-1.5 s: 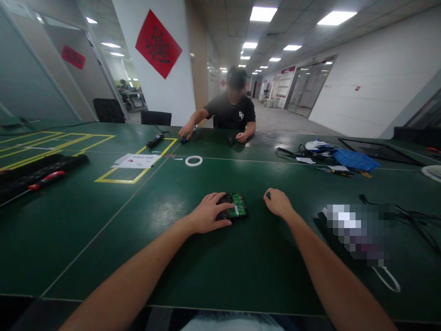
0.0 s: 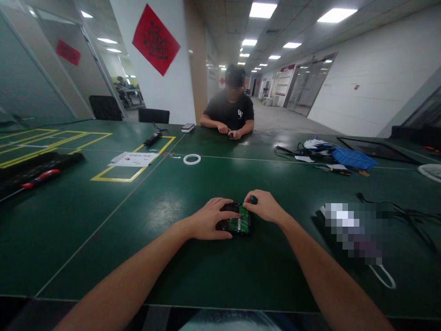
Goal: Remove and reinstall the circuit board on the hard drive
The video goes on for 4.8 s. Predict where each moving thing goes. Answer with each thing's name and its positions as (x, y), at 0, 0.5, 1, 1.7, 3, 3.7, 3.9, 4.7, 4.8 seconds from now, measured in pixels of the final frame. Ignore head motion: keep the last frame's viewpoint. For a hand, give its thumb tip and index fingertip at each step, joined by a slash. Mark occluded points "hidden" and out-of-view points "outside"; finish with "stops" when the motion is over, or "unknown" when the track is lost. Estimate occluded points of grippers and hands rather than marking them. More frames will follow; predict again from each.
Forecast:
screwdriver with dark green handle: (252, 200) (251, 200) (250, 200) (249, 202) (252, 202) (251, 201) (256, 195) (258, 192) (259, 192)
right hand: (246, 203)/(246, 204) (246, 203)/(246, 206) (244, 202)/(243, 204) (243, 202)/(243, 205) (247, 204)/(246, 205) (245, 205)/(245, 204) (248, 198)/(249, 199) (263, 179)/(259, 188) (263, 179)/(259, 188)

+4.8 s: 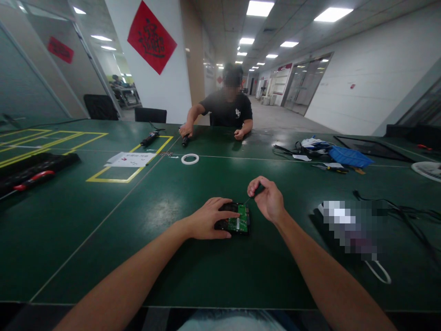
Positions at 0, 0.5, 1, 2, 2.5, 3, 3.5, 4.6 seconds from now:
right hand: (261, 179)/(257, 187) (259, 180)/(255, 188) (255, 181)/(249, 188) (256, 179)/(245, 185) (256, 182)/(250, 190) (258, 179)/(250, 184) (258, 177)/(252, 179) (256, 176)/(248, 181)

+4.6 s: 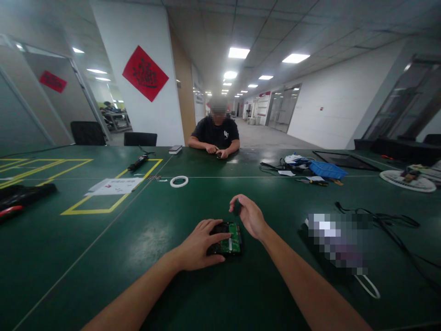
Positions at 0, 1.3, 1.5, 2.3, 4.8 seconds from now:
black hard drive: (225, 239) (212, 211) (223, 203) (270, 207) (265, 208)
green circuit board: (232, 239) (215, 207) (224, 198) (272, 195) (298, 198)
screwdriver with dark green handle: (236, 209) (236, 244) (231, 252) hidden (208, 231)
left hand: (222, 262)/(232, 236) (216, 223)/(202, 199) (226, 212)/(210, 192) (242, 233)/(236, 216) (220, 229)/(219, 228)
right hand: (240, 197)/(233, 202) (235, 233)/(237, 223) (239, 208)/(231, 210) (284, 192)/(263, 193) (270, 198)/(269, 204)

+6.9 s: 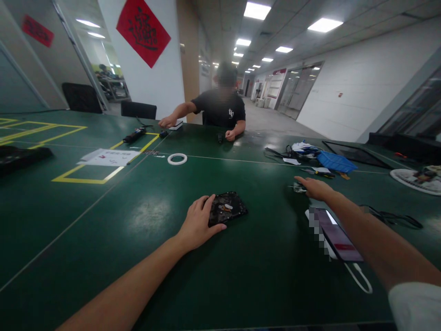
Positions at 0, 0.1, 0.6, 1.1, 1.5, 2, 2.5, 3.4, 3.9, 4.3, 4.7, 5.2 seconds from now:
black hard drive: (227, 208) (226, 207) (227, 207) (228, 207) (220, 209) (216, 208) (217, 207) (211, 193) (220, 199) stops
green circuit board: (298, 188) (297, 188) (293, 186) (288, 184) (285, 183) (268, 178) (271, 186) (235, 191) (227, 199) (219, 205) (221, 210) (222, 209)
screwdriver with dark green handle: hidden hidden hidden hidden hidden hidden hidden (252, 193) (247, 201) (242, 201) (239, 208) (239, 210)
left hand: (224, 224)/(216, 195) (224, 224)/(216, 195) (223, 223)/(216, 195) (223, 223)/(216, 195) (214, 224)/(211, 193) (206, 223)/(208, 193) (215, 225)/(209, 192) (200, 200)/(198, 188) (205, 206)/(209, 190) (207, 205)/(211, 199) (214, 213)/(214, 203) (213, 213)/(214, 207)

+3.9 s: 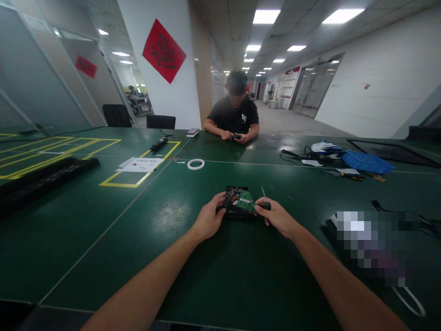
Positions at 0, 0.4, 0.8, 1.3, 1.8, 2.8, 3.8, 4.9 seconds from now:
green circuit board: (246, 202) (239, 208) (240, 212) (241, 211) (246, 214) stops
screwdriver with dark green handle: (266, 204) (262, 204) (258, 211) (258, 213) (275, 198) (295, 195) (260, 212) (261, 211)
left hand: (224, 209)/(228, 193) (227, 208)/(230, 202) (234, 216)/(234, 206) (232, 216)/(233, 210) (242, 226)/(246, 211) (239, 223)/(243, 214) stops
right hand: (254, 205)/(254, 206) (248, 207)/(250, 204) (247, 220)/(248, 208) (251, 219)/(247, 209) (265, 202)/(265, 197) (289, 198)/(290, 199) (250, 215)/(251, 216) (253, 214)/(254, 215)

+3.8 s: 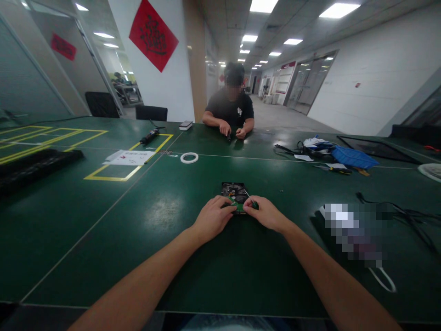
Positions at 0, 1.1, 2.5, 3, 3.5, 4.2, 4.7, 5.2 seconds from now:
screwdriver with dark green handle: (254, 204) (255, 203) (263, 188) stops
right hand: (244, 207)/(245, 208) (247, 206)/(248, 207) (258, 192)/(268, 171) (254, 194)/(261, 175) (254, 194)/(261, 174) (256, 191)/(264, 175) (257, 191)/(264, 181) (256, 192)/(261, 180)

